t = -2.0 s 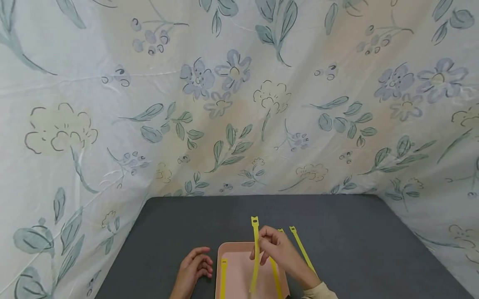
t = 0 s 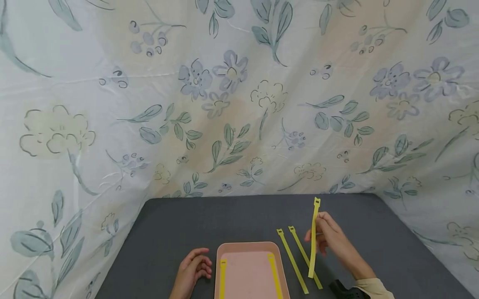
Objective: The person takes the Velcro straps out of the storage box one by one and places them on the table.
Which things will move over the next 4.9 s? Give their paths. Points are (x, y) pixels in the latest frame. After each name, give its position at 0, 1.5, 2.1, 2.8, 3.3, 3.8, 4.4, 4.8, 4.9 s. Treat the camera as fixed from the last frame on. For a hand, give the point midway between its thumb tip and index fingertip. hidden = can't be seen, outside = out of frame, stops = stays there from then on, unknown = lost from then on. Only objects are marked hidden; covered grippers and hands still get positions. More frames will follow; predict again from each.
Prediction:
yellow Velcro strap: (314, 238) (320, 251) (315, 250) stops
right hand: (317, 219) (317, 235) (311, 237) (312, 238) (312, 239) (313, 239) (316, 234) (316, 222) (313, 219)

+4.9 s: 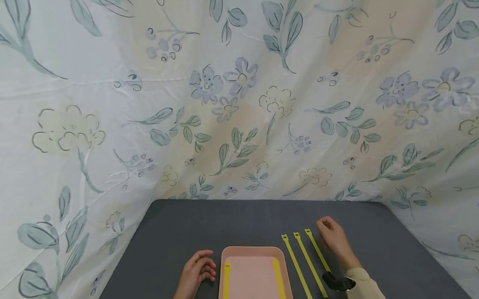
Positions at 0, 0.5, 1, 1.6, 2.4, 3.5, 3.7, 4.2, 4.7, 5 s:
right hand: (320, 225) (307, 215) (287, 211) (260, 218) (240, 252) (228, 275) (228, 276) (231, 277) (228, 271) (230, 266)

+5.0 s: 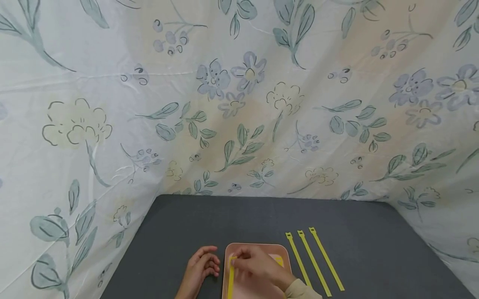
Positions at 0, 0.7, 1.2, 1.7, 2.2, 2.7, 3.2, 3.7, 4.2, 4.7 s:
yellow Velcro strap: (231, 281) (249, 270) (268, 254) (287, 233) (317, 223) (356, 228) (381, 238) (375, 255) (359, 258) (351, 255)
left hand: (216, 252) (227, 259) stops
right hand: (233, 264) (247, 240) (265, 217) (288, 196) (320, 186) (357, 190) (376, 198) (362, 216) (349, 223) (342, 221)

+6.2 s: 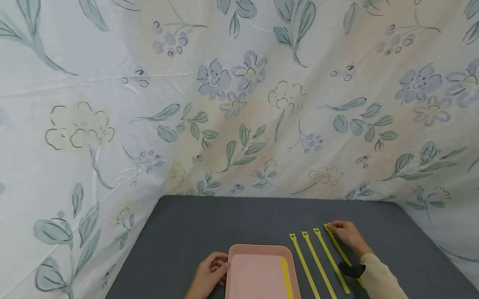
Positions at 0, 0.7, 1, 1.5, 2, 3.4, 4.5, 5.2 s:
right hand: (331, 226) (331, 229) (334, 227) (330, 213) (306, 210) (278, 264) (287, 274) (284, 270)

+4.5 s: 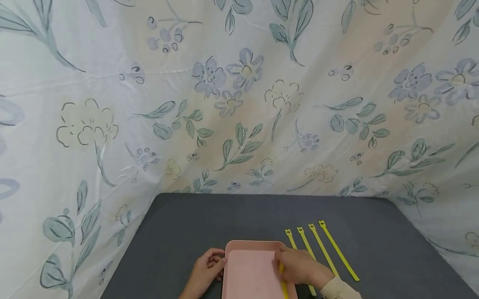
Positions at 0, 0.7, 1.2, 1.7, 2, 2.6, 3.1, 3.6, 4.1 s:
yellow Velcro strap: (284, 282) (282, 285) (277, 281) (272, 278) (267, 275) (272, 259) (291, 236) (334, 230) (371, 234)

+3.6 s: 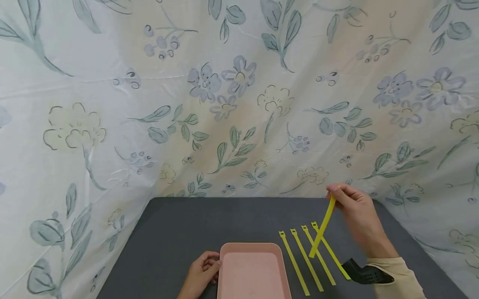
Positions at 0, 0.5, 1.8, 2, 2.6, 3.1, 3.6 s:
yellow Velcro strap: (324, 225) (358, 228) (366, 251) (355, 252) (345, 246) (341, 243) (339, 244)
right hand: (331, 191) (358, 188) (351, 220) (343, 219) (331, 217) (326, 215) (326, 214)

